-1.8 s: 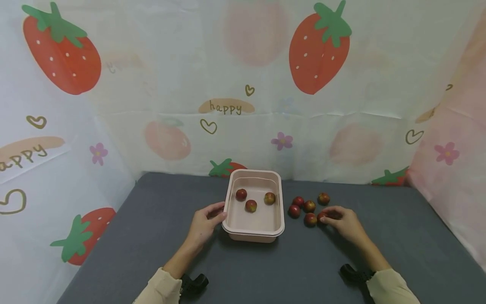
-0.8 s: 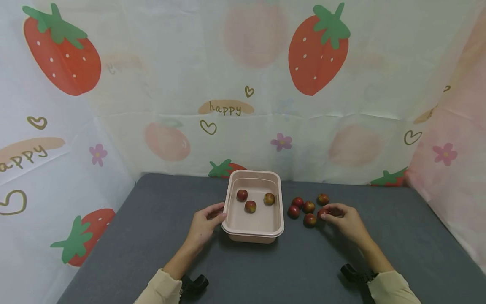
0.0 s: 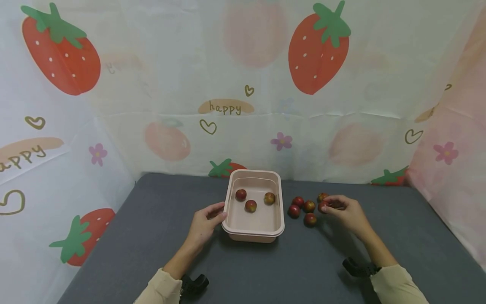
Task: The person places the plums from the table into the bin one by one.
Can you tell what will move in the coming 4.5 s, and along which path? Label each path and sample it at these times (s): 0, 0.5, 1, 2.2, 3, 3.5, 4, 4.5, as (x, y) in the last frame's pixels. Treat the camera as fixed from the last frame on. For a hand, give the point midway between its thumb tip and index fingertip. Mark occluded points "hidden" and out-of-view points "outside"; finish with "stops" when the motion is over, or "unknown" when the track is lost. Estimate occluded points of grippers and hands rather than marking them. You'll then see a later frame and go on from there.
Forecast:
red plum: (323, 207) (321, 201) (314, 196) (289, 187) (272, 184) (266, 184) (262, 186) (260, 188)
right hand: (314, 200) (312, 196) (305, 191) (281, 184) (265, 181) (258, 181) (253, 184) (251, 187)

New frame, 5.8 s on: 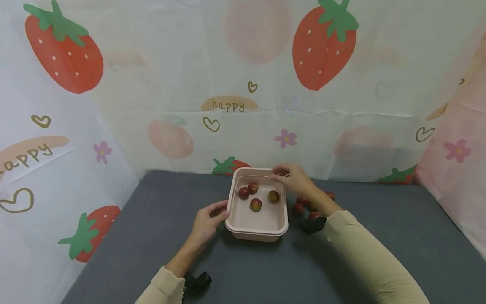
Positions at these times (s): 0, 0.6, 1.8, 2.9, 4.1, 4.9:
red-yellow plum: (330, 196) (330, 196) (327, 197) (326, 198) (321, 194) (315, 188)
right hand: (267, 173) (301, 174) (318, 191) (317, 191) (312, 188) (307, 184)

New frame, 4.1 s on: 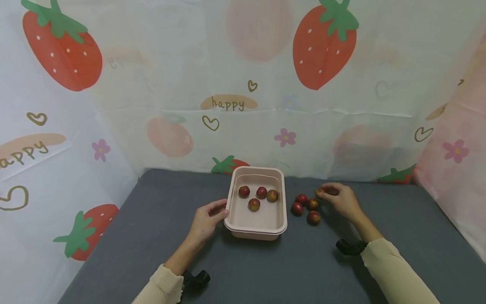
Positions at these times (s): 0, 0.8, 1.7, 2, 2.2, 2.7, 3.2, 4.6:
red-yellow plum: (320, 193) (314, 188) (306, 181) (304, 180) (301, 180) (296, 178) (287, 179) (269, 188)
right hand: (311, 187) (306, 184) (300, 179) (297, 177) (295, 176) (290, 175) (282, 176) (264, 184)

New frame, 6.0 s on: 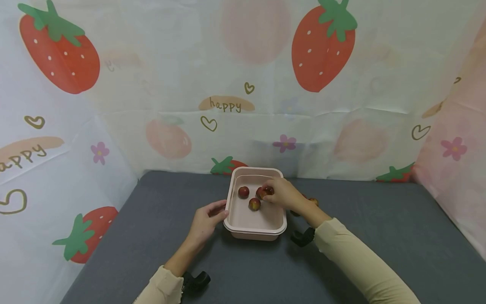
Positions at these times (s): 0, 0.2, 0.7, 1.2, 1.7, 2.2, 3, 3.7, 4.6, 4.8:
red-yellow plum: (267, 196) (271, 206) stops
right hand: (258, 192) (257, 191) (270, 180) (290, 185) (301, 197) (306, 207) (303, 211) stops

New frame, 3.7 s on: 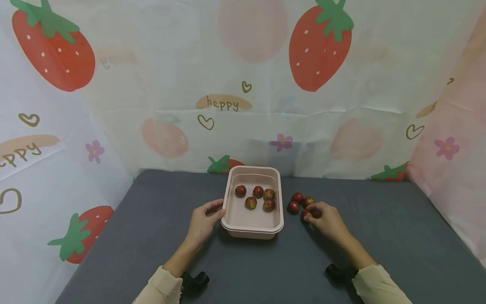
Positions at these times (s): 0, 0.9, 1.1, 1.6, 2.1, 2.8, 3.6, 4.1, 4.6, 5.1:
red-yellow plum: (307, 215) (307, 216) (306, 216) (306, 211) (305, 204) (292, 193) (269, 195) (266, 200) (261, 204) (257, 213)
right hand: (299, 210) (299, 210) (298, 210) (298, 206) (298, 200) (286, 189) (265, 191) (260, 196) (256, 200) (257, 198)

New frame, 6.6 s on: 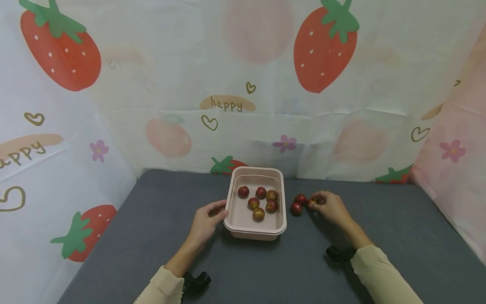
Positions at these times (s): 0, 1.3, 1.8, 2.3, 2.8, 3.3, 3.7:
red-yellow plum: (311, 203) (311, 204) (311, 204) (311, 203) (311, 203) (310, 198) (305, 194)
right hand: (303, 198) (302, 199) (303, 199) (302, 199) (302, 198) (302, 193) (297, 190)

